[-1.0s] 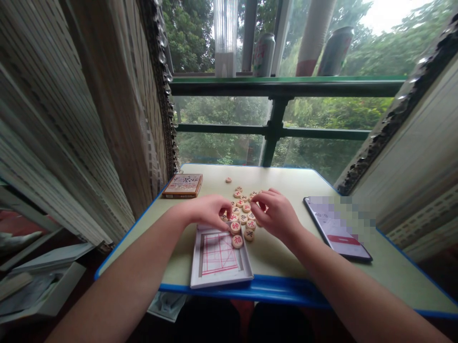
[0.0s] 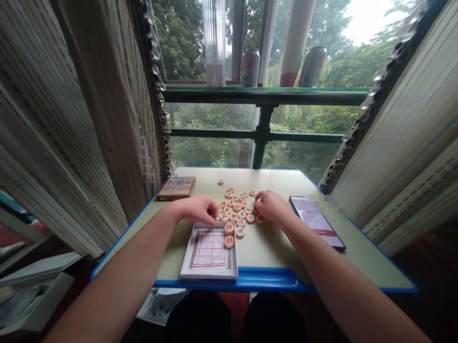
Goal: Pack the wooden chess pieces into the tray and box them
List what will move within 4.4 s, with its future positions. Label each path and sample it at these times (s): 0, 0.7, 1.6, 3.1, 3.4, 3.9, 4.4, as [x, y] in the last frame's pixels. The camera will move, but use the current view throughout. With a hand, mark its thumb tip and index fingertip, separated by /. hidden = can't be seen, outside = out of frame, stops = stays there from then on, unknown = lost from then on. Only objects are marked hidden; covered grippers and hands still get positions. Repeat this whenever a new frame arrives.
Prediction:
white tray with red grid sheet: [211, 251] [211, 252] [208, 236] [219, 233] stops
round wooden chess piece: hidden hidden hidden [249, 202] [242, 202] [232, 220] [232, 221]
left hand: [212, 225]/[211, 225] [227, 205]/[227, 199] [223, 217]/[221, 212] [221, 208]/[218, 209] stops
right hand: [259, 202]/[255, 202] [244, 203]/[242, 202] [246, 202]/[241, 203] [245, 201]/[249, 202] [240, 204]/[238, 202] [235, 225]/[229, 227] [231, 223]/[232, 224]

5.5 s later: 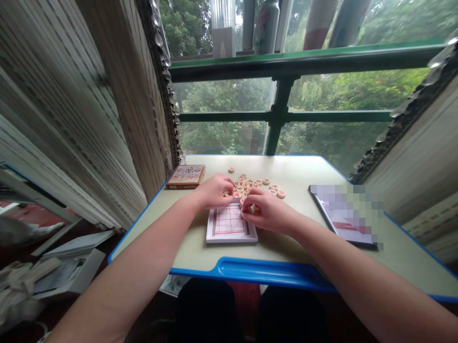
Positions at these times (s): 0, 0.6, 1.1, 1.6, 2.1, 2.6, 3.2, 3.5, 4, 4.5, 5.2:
round wooden chess piece: hidden hidden hidden hidden hidden hidden hidden hidden [272, 194] [273, 190] [238, 222]
left hand: [232, 197]/[231, 199] [232, 196]/[231, 198] [230, 195]/[232, 199] [229, 194]/[232, 198] [233, 194]/[235, 196] [227, 190]/[233, 192] [223, 187]/[229, 188] [221, 187]/[231, 189] [226, 189]/[234, 191] [228, 190]/[234, 191] [229, 191]/[234, 192]
right hand: [245, 213]/[245, 213] [248, 211]/[244, 194] [247, 214]/[243, 206] [253, 204]/[249, 203] [285, 181]/[278, 182] [275, 190]/[271, 185] [281, 191]/[276, 191] [277, 190]/[276, 192] [272, 198]/[273, 197] [269, 197]/[271, 194] [236, 225]/[239, 226]

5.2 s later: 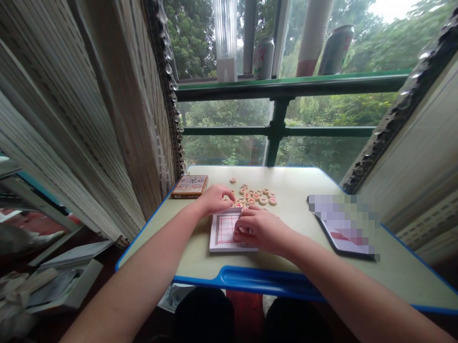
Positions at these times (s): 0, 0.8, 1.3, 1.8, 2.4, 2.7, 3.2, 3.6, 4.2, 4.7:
round wooden chess piece: [239, 232] [239, 234] [242, 233] [245, 233] [246, 231] [246, 232] stops
right hand: [237, 234]/[240, 235] [236, 241]/[232, 237] [240, 240]/[241, 234] [244, 238]/[246, 234] [246, 234]/[247, 234] [247, 234]/[247, 234] [262, 195]/[258, 196] [260, 195]/[256, 193] [258, 200]/[252, 200] [259, 200]/[254, 201]

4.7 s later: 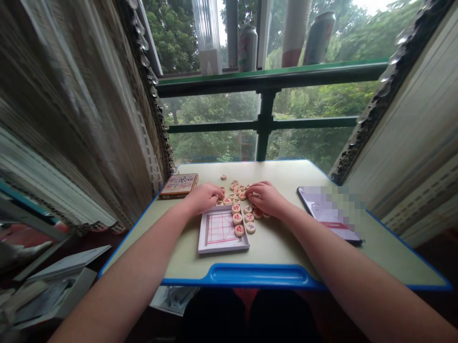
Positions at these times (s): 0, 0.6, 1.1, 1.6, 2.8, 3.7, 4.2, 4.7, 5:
left hand: [215, 196]/[224, 200] [215, 194]/[223, 197] [215, 194]/[223, 196] [210, 196]/[223, 197] [213, 195]/[221, 196] [214, 196]/[224, 197] [214, 192]/[223, 194] [226, 195]/[225, 198] [227, 191]/[224, 201]
right hand: [249, 195]/[245, 196] [252, 193]/[248, 193] [252, 195]/[247, 196] [253, 196]/[246, 197] [257, 193]/[247, 190] [242, 199]/[237, 197] [245, 196]/[243, 196] [260, 194]/[261, 197] [265, 196]/[268, 201]

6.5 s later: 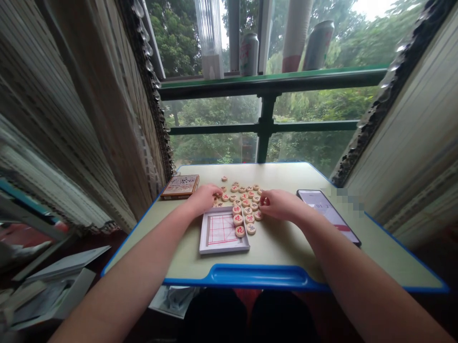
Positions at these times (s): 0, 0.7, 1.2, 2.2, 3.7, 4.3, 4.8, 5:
round wooden chess piece: [264, 206] [239, 226] [238, 228] stops
left hand: [211, 197]/[224, 196] [229, 193]/[228, 196] [231, 198]/[231, 200] [211, 185]/[223, 186] [218, 195]/[218, 198] [229, 217]/[228, 214] [231, 222]/[225, 221] [230, 218]/[231, 220]
right hand: [263, 207]/[263, 206] [242, 230]/[241, 226] [240, 234]/[238, 227] [239, 197]/[235, 195] [238, 207]/[240, 207] [241, 243]/[241, 241] [243, 238]/[245, 238] [241, 236]/[245, 237]

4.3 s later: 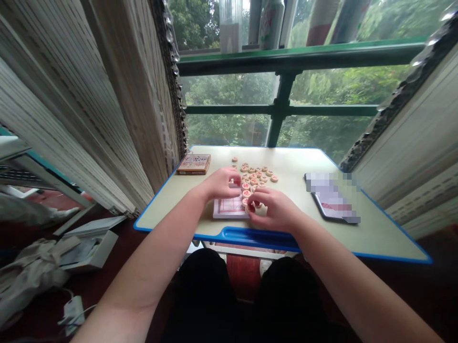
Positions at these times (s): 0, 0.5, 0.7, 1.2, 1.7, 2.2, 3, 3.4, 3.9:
left hand: [239, 191]/[238, 189] [241, 196]/[235, 195] [240, 192]/[241, 194] [243, 209]/[241, 210] [251, 219]/[249, 208] [247, 212]/[248, 210] [245, 210]/[251, 208] stops
right hand: [249, 212]/[250, 211] [251, 209]/[253, 209] [249, 207]/[253, 209] [250, 208]/[254, 209] [256, 204]/[255, 206] [250, 209]/[252, 208] [250, 214]/[250, 211] stops

